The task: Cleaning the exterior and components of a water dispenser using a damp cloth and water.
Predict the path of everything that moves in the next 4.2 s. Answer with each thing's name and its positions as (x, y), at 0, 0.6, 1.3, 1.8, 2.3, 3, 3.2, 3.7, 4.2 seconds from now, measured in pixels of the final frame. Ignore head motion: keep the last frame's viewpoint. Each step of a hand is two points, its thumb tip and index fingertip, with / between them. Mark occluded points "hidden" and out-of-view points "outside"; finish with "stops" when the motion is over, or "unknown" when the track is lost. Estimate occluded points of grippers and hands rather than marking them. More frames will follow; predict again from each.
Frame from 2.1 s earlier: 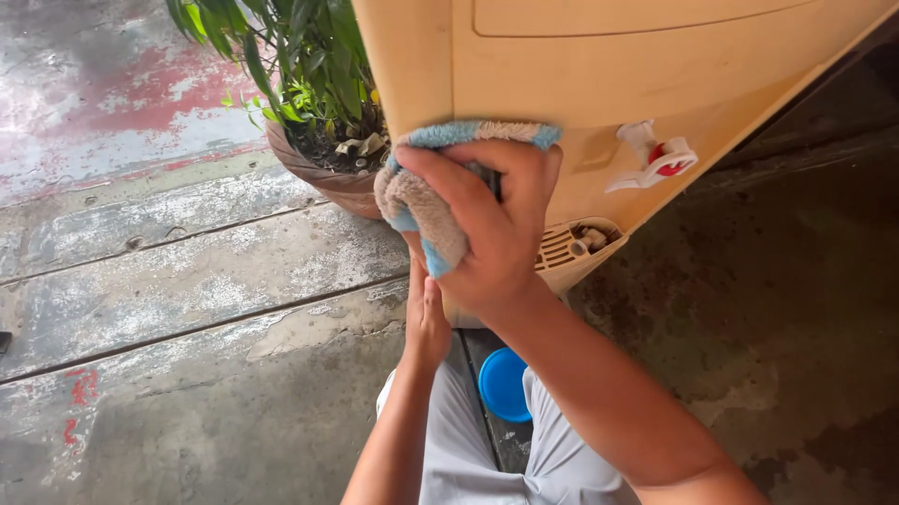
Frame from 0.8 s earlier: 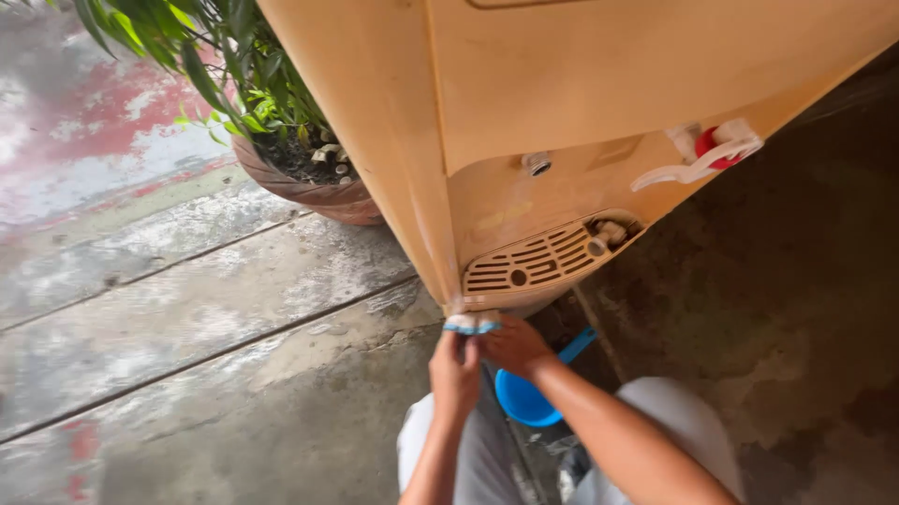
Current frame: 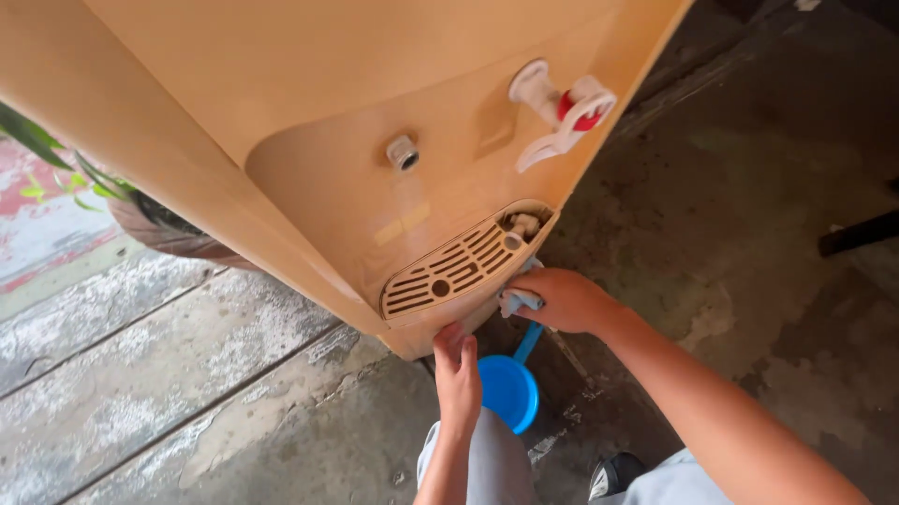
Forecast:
blue and beige striped cloth: (520, 295) (473, 396) (448, 380) (498, 370) (472, 388) (465, 395) (437, 389) (439, 403) (436, 389)
left hand: (473, 338)/(457, 323) (476, 412)/(459, 378) (443, 382)/(433, 383) (486, 391)/(481, 376) (443, 393)/(415, 345) (440, 397)/(406, 372) (387, 384)/(430, 370) (404, 394)/(426, 367) (409, 394)/(426, 361)
right hand: (528, 314)/(509, 296) (489, 393)/(463, 394) (461, 373)/(444, 388) (531, 378)/(519, 374) (494, 374)/(486, 371) (470, 378)/(450, 371) (473, 407)/(449, 388) (462, 427)/(447, 392) (463, 412)/(458, 395)

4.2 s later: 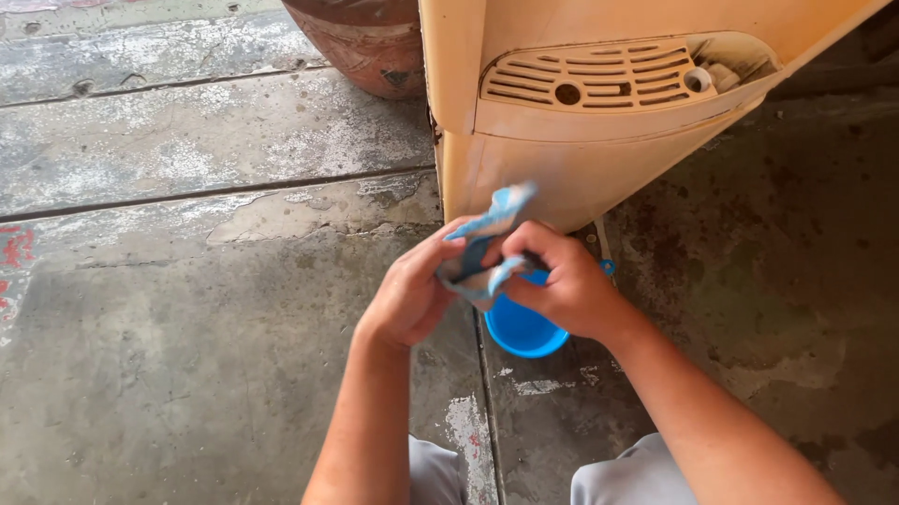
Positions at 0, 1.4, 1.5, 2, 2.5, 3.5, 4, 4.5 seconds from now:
blue and beige striped cloth: (486, 250) (502, 227) (492, 234) (470, 220) (474, 220) (459, 225) (466, 276) (467, 311)
left hand: (457, 236)/(489, 216) (476, 243)/(465, 188) (475, 249)/(477, 201) (467, 250)/(442, 168) (464, 254)/(456, 210) (484, 237)/(458, 205) (462, 257)/(459, 237) (471, 286)/(461, 272)
right hand: (502, 290)/(506, 268) (564, 175)/(553, 160) (549, 185)/(534, 168) (506, 221)/(493, 192) (502, 246)/(493, 213) (509, 236)/(494, 217) (513, 306)/(512, 315) (519, 330)/(522, 326)

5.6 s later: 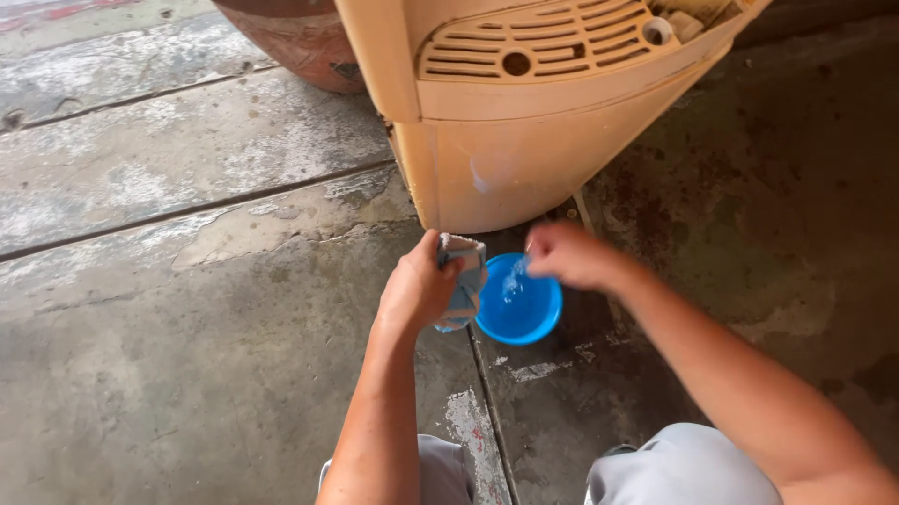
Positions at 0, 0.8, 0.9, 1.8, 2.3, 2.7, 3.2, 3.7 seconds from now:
blue and beige striped cloth: (462, 281) (472, 258) (470, 257) (482, 257) (506, 268) (492, 235) (478, 200) (430, 174)
blue plastic water dipper: (517, 299) (517, 299) (517, 299) (517, 299) (515, 316) (491, 327) (440, 364) (440, 364)
left hand: (459, 261)/(451, 245) (467, 238)/(453, 221) (465, 236)/(453, 219) (471, 230)/(474, 215) (482, 289)/(465, 275) (446, 297)/(455, 283) (431, 221)/(432, 213) (390, 198)/(400, 171)
right hand: (532, 271)/(539, 261) (500, 328)/(505, 316) (501, 323)/(506, 311) (482, 256)/(468, 241) (500, 263)/(492, 260) (487, 250)/(485, 228) (477, 228)/(465, 180) (437, 201)/(407, 164)

